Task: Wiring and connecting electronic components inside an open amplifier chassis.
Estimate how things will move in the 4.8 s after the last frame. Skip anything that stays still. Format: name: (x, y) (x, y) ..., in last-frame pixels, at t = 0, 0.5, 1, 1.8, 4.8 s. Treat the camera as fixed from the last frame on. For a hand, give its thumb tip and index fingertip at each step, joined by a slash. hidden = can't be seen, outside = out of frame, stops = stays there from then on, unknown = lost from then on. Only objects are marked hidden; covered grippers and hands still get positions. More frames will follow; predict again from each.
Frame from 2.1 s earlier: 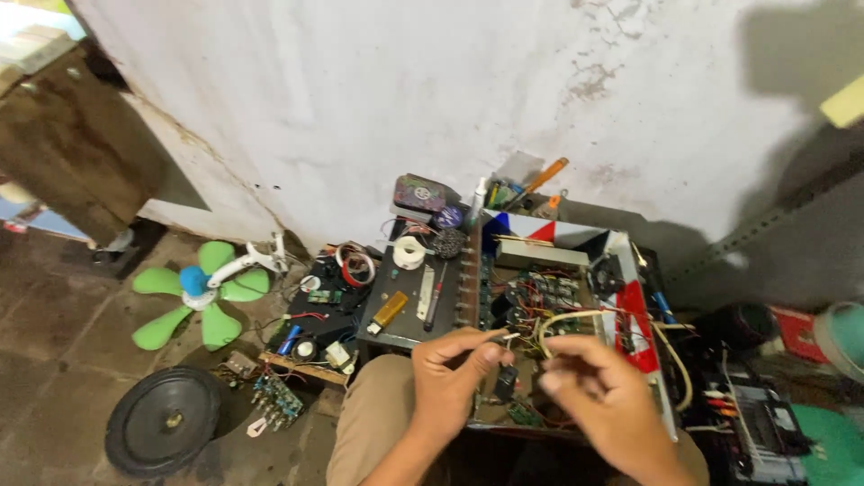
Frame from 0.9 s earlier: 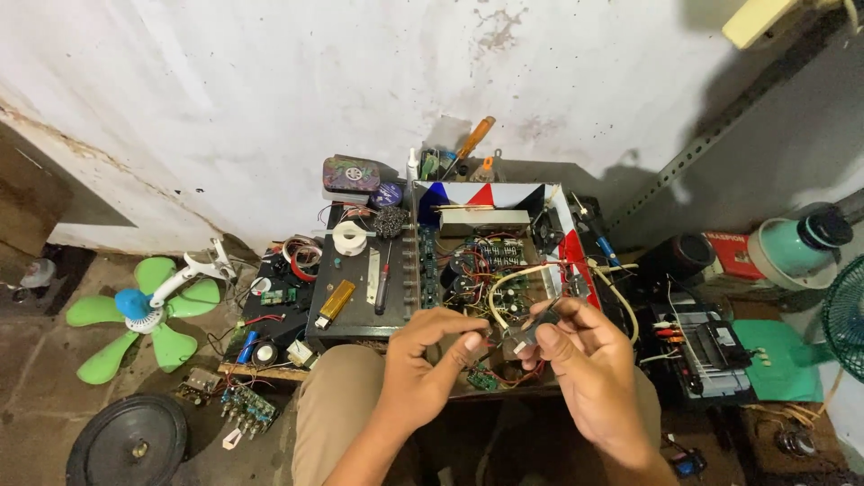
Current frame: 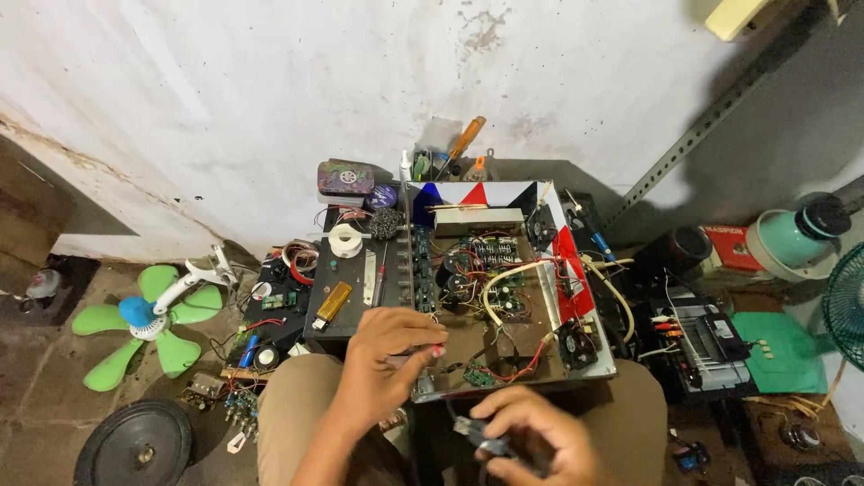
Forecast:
black plug adapter with thin cable: (479, 433) (418, 362) (400, 356) (392, 335) hidden
left hand: (440, 349)/(445, 337) (413, 354)/(426, 351) (390, 351)/(409, 343) (392, 337)/(394, 311) unknown
right hand: (487, 465)/(486, 438) (441, 460)/(435, 436) (467, 442)/(456, 419) (500, 436)/(486, 415) outside

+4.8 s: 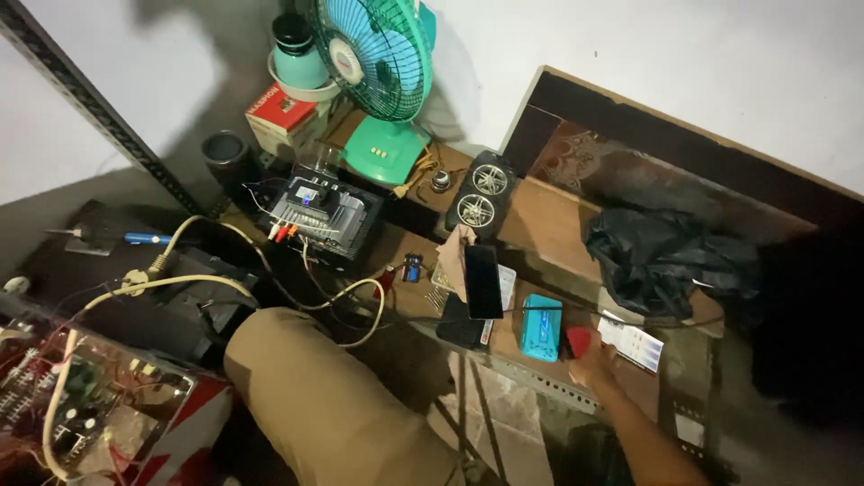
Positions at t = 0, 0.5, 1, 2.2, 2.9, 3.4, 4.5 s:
red and black portable speaker: (578, 342) (602, 346) (413, 302) outside outside outside outside
right hand: (561, 365)/(590, 333) (567, 355)/(581, 354) (388, 331)/(428, 259) outside outside outside (248, 464)/(216, 448)

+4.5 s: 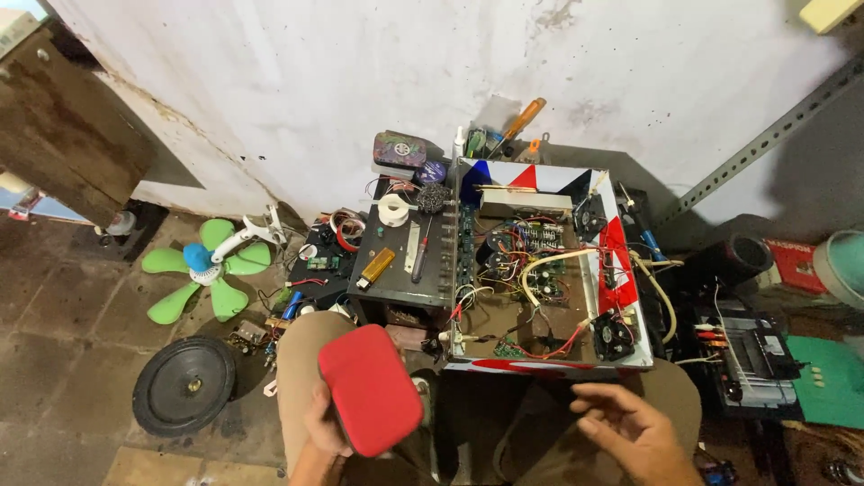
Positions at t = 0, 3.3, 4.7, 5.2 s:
black plug adapter with thin cable: hidden (443, 359) (472, 372) (474, 380)
left hand: (321, 386)/(353, 361) (444, 341)/(445, 325) (475, 384)/(471, 358) (491, 395)/(468, 366)
right hand: (583, 426)/(577, 391) (636, 425)/(643, 412) (508, 404)/(493, 430) (497, 404)/(485, 431)

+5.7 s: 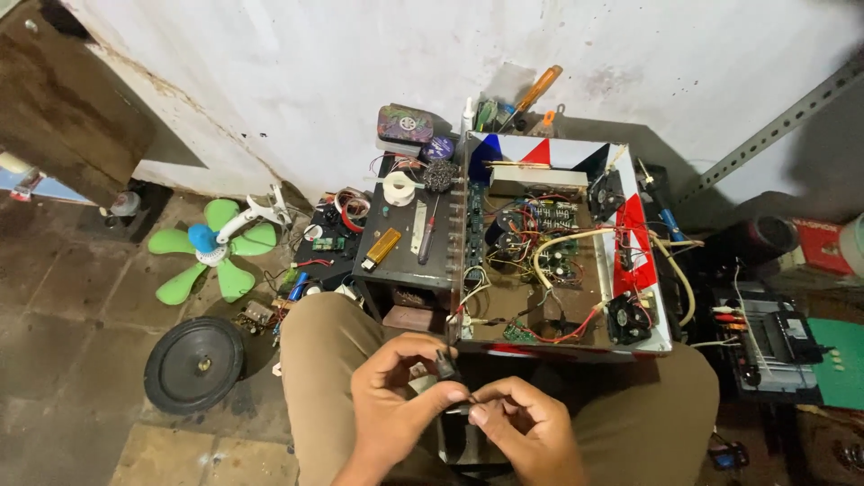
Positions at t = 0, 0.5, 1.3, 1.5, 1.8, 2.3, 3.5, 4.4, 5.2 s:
black plug adapter with thin cable: (450, 370) (394, 297) (394, 296) (394, 297) (405, 294) (419, 304) (440, 282) stops
left hand: (464, 385)/(441, 356) (396, 304)/(397, 289) (388, 288)/(390, 281) (390, 290)/(392, 282) (414, 298)/(411, 281) (425, 307)/(433, 295) (438, 291)/(448, 268) stops
right hand: (475, 410)/(472, 406) (522, 434)/(515, 412) (685, 414)/(671, 381) (682, 432)/(660, 387) (634, 354)/(619, 329) (595, 327)/(580, 315) (572, 344)/(570, 349) (548, 309)/(517, 301) (522, 323)/(522, 327)

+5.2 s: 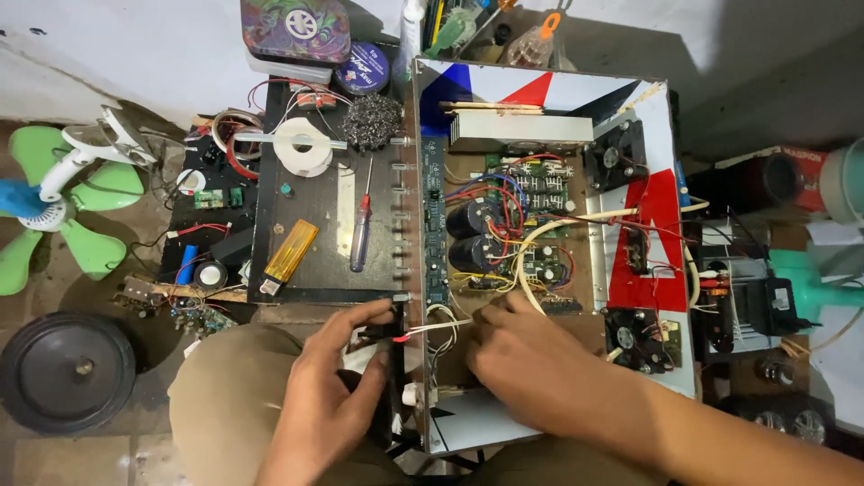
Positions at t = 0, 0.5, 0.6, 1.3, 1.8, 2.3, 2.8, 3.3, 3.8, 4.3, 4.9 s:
small green circuit board with wires: hidden hidden hidden hidden hidden hidden (507, 392) (522, 398) (537, 404) (551, 409) (561, 373)
left hand: (379, 356)/(387, 306) (381, 358)/(389, 309) (383, 358)/(390, 310) (388, 352)/(391, 306) (391, 350)/(394, 305) (389, 354)/(396, 310) (375, 359)/(367, 323) (559, 453)/(517, 423) (561, 449)/(539, 414) (582, 447)/(553, 411) (584, 408)/(539, 416)
right hand: (497, 362)/(497, 369) (521, 380)/(499, 388) (528, 378)/(521, 389) (514, 368)/(487, 362) (506, 375)/(504, 378) (511, 393)/(500, 378) (545, 373)/(519, 396) (538, 380)/(521, 396) (609, 398)/(587, 388) (608, 412)/(594, 409) (599, 362)/(615, 365)

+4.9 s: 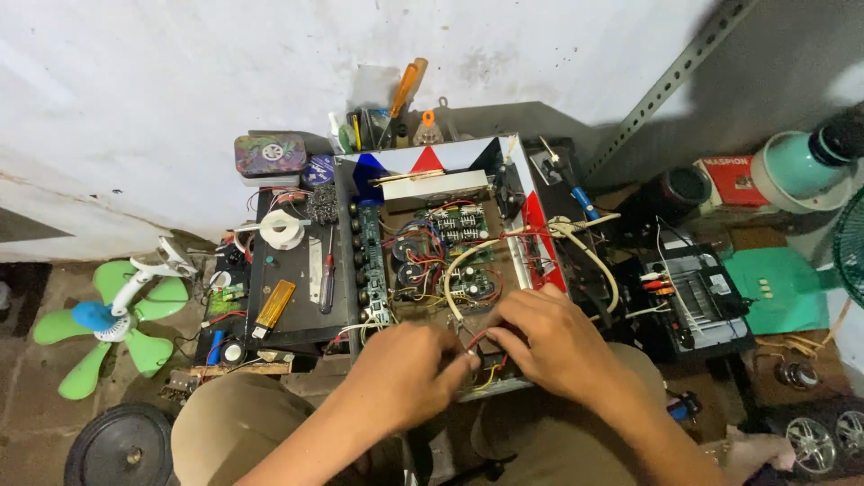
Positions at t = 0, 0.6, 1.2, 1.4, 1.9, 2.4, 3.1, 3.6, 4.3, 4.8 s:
small green circuit board with wires: (475, 351) (462, 344) (471, 346) (468, 345) (462, 341) (456, 338) stops
left hand: (475, 362)/(445, 376) (456, 325)/(453, 326) (441, 362)/(450, 341) (447, 362)/(456, 339) (449, 352)/(460, 344) (399, 347)/(397, 342) (438, 354)/(438, 340) (432, 357)/(446, 318) (419, 355)/(435, 282) (420, 355)/(434, 282)
right hand: (491, 330)/(501, 330) (479, 333)/(470, 327) (475, 325)/(467, 320) (476, 325)/(470, 319) (479, 324)/(471, 319) (469, 324)/(466, 321) (467, 325)/(467, 324) (466, 326)/(468, 329) (468, 321)/(469, 318) (470, 320)/(466, 317)

